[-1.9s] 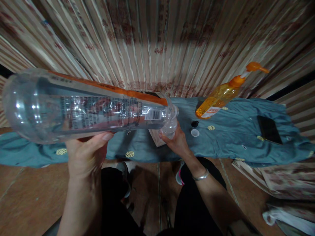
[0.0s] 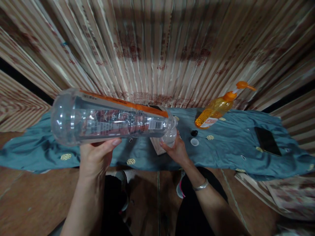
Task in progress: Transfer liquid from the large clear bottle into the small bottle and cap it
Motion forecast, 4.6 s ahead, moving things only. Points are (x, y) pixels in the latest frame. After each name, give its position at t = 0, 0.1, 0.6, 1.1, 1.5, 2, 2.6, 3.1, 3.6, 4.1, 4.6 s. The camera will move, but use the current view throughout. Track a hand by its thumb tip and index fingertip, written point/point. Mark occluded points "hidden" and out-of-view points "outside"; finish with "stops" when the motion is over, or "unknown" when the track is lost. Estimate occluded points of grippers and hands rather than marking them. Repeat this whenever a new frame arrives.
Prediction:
large clear bottle with orange label: (111, 120) (111, 120) (111, 119) (109, 119) (109, 120) (108, 119) (107, 118) stops
left hand: (125, 135)/(99, 104) (125, 135)/(99, 105) (126, 135)/(97, 101) (129, 135)/(98, 98) (131, 135)/(99, 96) (130, 136)/(90, 96) (126, 138)/(81, 97) (129, 139)/(84, 94) (127, 137)/(83, 95) (124, 138)/(79, 96) (125, 138)/(75, 93)

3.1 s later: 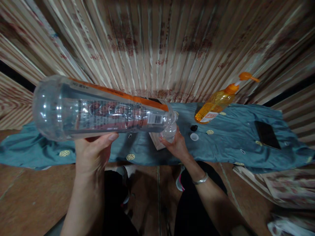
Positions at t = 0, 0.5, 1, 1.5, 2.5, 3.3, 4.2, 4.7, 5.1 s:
left hand: (126, 134)/(76, 86) (124, 131)/(75, 87) (121, 133)/(70, 88) (122, 133)/(66, 86) (119, 133)/(70, 89) (122, 133)/(72, 85) (122, 132)/(77, 88) (122, 132)/(77, 87) (123, 133)/(73, 84)

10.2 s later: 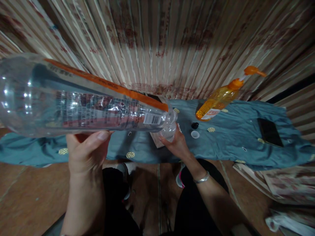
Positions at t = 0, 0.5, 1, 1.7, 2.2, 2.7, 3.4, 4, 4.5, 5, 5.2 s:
left hand: (115, 132)/(49, 74) (114, 129)/(60, 82) (116, 129)/(65, 83) (117, 131)/(60, 80) (116, 129)/(69, 82) (113, 131)/(55, 82) (113, 132)/(58, 86) (113, 132)/(51, 79) (112, 131)/(47, 81) (111, 132)/(54, 85) (110, 132)/(49, 83)

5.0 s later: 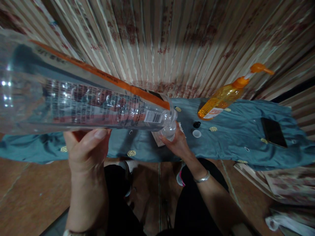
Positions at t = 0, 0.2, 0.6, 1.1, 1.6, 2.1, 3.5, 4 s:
left hand: (110, 129)/(52, 80) (110, 130)/(46, 78) (111, 129)/(41, 75) (112, 129)/(52, 67) (116, 128)/(52, 62) (114, 130)/(55, 65) (113, 129)/(42, 61) (113, 128)/(46, 67)

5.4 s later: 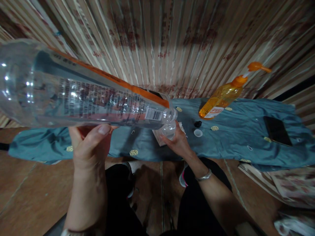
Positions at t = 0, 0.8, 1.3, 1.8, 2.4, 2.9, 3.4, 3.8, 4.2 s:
large clear bottle with orange label: (90, 94) (90, 96) (89, 97) (89, 95) (89, 93) (88, 91) (88, 91) (88, 89) (87, 88)
left hand: (114, 125)/(70, 86) (120, 127)/(102, 118) (123, 126)/(97, 107) (122, 129)/(87, 93) (122, 126)/(87, 96) (122, 124)/(86, 90) (124, 124)/(88, 87) (120, 123)/(86, 90) (119, 124)/(86, 92)

